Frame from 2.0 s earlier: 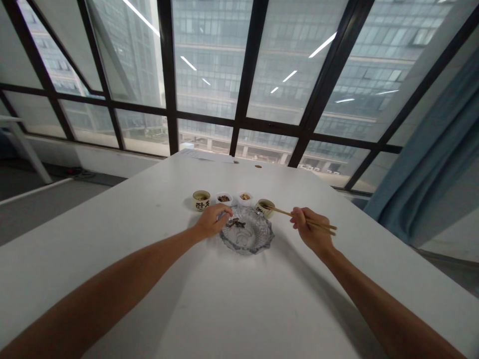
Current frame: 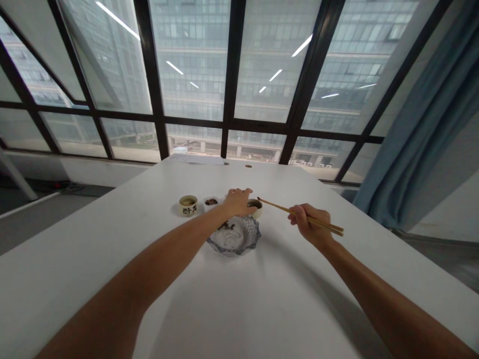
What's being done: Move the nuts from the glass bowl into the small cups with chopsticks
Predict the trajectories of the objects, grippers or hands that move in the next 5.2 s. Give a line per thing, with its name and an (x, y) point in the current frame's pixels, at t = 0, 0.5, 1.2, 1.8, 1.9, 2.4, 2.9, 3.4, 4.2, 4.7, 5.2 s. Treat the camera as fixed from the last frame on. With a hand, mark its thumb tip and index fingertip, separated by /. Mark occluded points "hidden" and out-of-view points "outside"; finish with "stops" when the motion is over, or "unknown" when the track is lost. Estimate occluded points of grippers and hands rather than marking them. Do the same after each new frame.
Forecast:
pair of wooden chopsticks: (301, 214) (312, 208) (293, 217) (291, 219) (279, 224) (262, 229) (275, 224) (273, 228) (287, 225) (280, 226) (277, 227)
small brown nut: hidden hidden hidden hidden hidden hidden (231, 217) (229, 220) (245, 209) (237, 214) (233, 217)
left hand: (256, 209)/(251, 193) (258, 216)/(260, 197) (259, 213)/(257, 195) (232, 203)/(237, 198) (216, 207)/(220, 204) (210, 217)/(215, 218) (209, 218)/(214, 219) (208, 217)/(212, 220) (202, 215)/(208, 203) (204, 213)/(209, 204) (205, 212)/(209, 206)
right hand: (294, 205)/(290, 217) (313, 192)/(300, 205) (280, 213)/(282, 221) (284, 206)/(275, 219) (273, 208)/(266, 223) (250, 223)/(254, 233) (278, 212)/(273, 223) (276, 215)/(273, 227) (292, 211)/(286, 222) (285, 211)/(280, 224) (280, 212)/(275, 225)

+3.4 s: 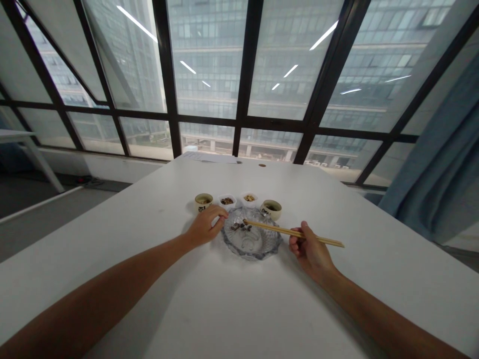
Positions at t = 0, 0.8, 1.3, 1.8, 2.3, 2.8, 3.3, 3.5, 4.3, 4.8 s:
pair of wooden chopsticks: (293, 232) (310, 230) (301, 231) (298, 231) (289, 213) (272, 199) (279, 219) stops
small brown nut: (245, 221) (261, 210) (253, 216) (249, 218) (235, 203) hidden hidden hidden hidden hidden
left hand: (224, 217)/(227, 220) (216, 214)/(222, 202) (218, 213)/(223, 204) (219, 211)/(224, 205) (222, 211)/(226, 207) (222, 209)/(225, 208) (220, 209)/(226, 207) (219, 211)/(226, 208) (221, 217)/(229, 217) (221, 217)/(229, 217)
right hand: (298, 218)/(293, 231) (315, 215)/(307, 227) (308, 215)/(301, 228) (303, 216)/(296, 229) (289, 200)/(279, 211) (265, 188)/(261, 200) (266, 211)/(270, 227) (261, 215)/(267, 227) (271, 201)/(270, 215) (266, 205)/(267, 217)

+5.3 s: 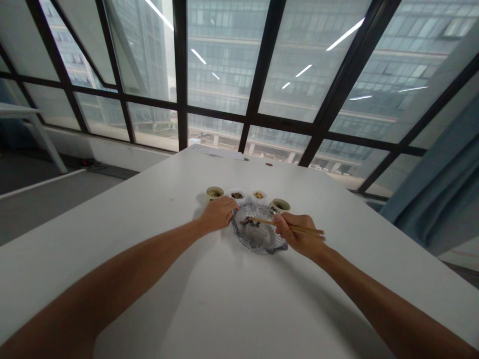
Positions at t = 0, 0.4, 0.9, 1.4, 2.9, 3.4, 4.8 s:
pair of wooden chopsticks: (288, 226) (296, 216) (311, 221) (326, 215) (324, 220) (302, 227) (310, 227)
small brown nut: hidden (250, 216) (255, 215) (270, 204) hidden hidden hidden
left hand: (230, 211)/(237, 212) (229, 211)/(237, 212) (229, 211)/(237, 212) (242, 202)/(247, 199) (274, 205)/(273, 194) (234, 209)/(235, 209) (234, 211)/(235, 214)
right hand: (274, 216)/(278, 234) (292, 202)/(285, 216) (311, 205)/(301, 218) (339, 202)/(328, 215) (320, 211)/(314, 224) (297, 214)/(290, 228) (319, 213)/(305, 226)

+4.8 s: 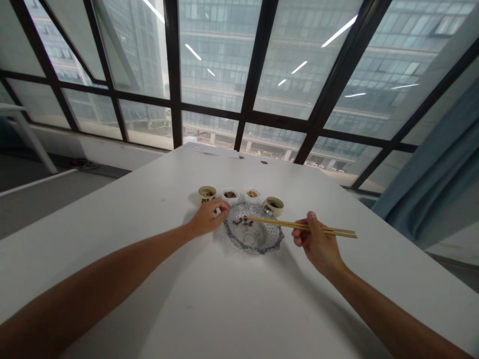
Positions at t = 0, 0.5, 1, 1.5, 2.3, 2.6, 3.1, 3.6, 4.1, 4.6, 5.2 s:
pair of wooden chopsticks: (302, 226) (304, 236) (305, 238) (320, 233) (299, 238) (296, 236) (301, 229) (305, 235) (304, 227) (308, 222) (309, 222)
left hand: (227, 211)/(228, 213) (225, 211)/(226, 213) (225, 211)/(225, 214) (225, 211)/(225, 214) (226, 211)/(226, 214) (226, 211)/(228, 214) (227, 211)/(227, 215) (226, 211)/(227, 215) (226, 212)/(228, 215) (228, 212)/(227, 215) (217, 203)/(213, 186)
right hand: (310, 212)/(297, 225) (317, 225)/(302, 236) (320, 223)/(304, 235) (306, 222)/(302, 224) (287, 228)/(284, 237) (284, 227)/(282, 236) (298, 216)/(289, 227) (294, 222)/(288, 235) (308, 212)/(296, 224) (320, 208)/(307, 221) (320, 206)/(307, 221)

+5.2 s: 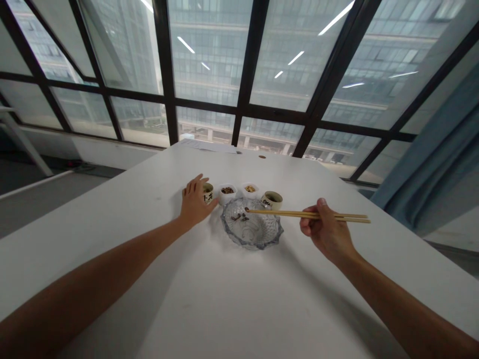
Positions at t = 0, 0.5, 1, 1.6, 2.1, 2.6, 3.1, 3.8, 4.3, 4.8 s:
pair of wooden chopsticks: (308, 214) (314, 212) (338, 202) (324, 212) (337, 210) (287, 224) (294, 225) (297, 229) (295, 232) (300, 215)
small brown nut: (247, 209) (251, 204) (278, 194) hidden hidden hidden hidden hidden hidden hidden
left hand: (215, 199)/(209, 182) (212, 202)/(201, 179) (273, 205)/(268, 185) (273, 207)/(273, 187) (256, 193)/(259, 187) (218, 202)/(219, 208) stops
right hand: (319, 198)/(306, 214) (325, 196)/(308, 210) (349, 187)/(330, 199) (314, 206)/(308, 213) (344, 193)/(319, 202) (280, 215)/(276, 226) (285, 214)/(282, 229) (289, 217)/(284, 231) (285, 221)/(282, 235) (306, 199)/(296, 214)

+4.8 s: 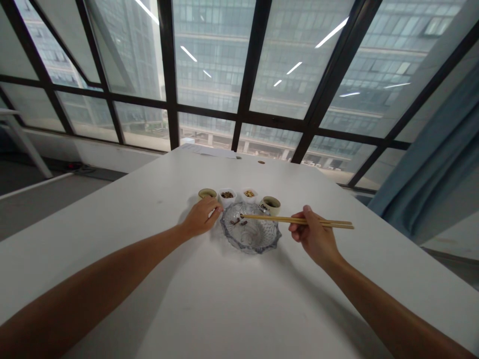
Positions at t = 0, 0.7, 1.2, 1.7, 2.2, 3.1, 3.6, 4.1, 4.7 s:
pair of wooden chopsticks: (298, 220) (301, 217) (327, 220) (329, 219) (314, 217) (284, 229) (281, 229) (283, 230) (298, 215)
small brown nut: (242, 216) (249, 210) (280, 197) (282, 199) hidden hidden hidden hidden hidden
left hand: (221, 209)/(221, 214) (222, 212)/(223, 215) (267, 208)/(264, 193) (272, 212)/(272, 191) (274, 212)/(272, 193) (229, 206)/(234, 200) (226, 215)/(231, 215) stops
right hand: (304, 205)/(294, 219) (309, 200)/(303, 215) (322, 208)/(311, 217) (325, 207)/(312, 217) (303, 209)/(300, 218) (279, 221)/(276, 232) (274, 222)/(272, 231) (277, 223)/(272, 229) (307, 202)/(293, 213)

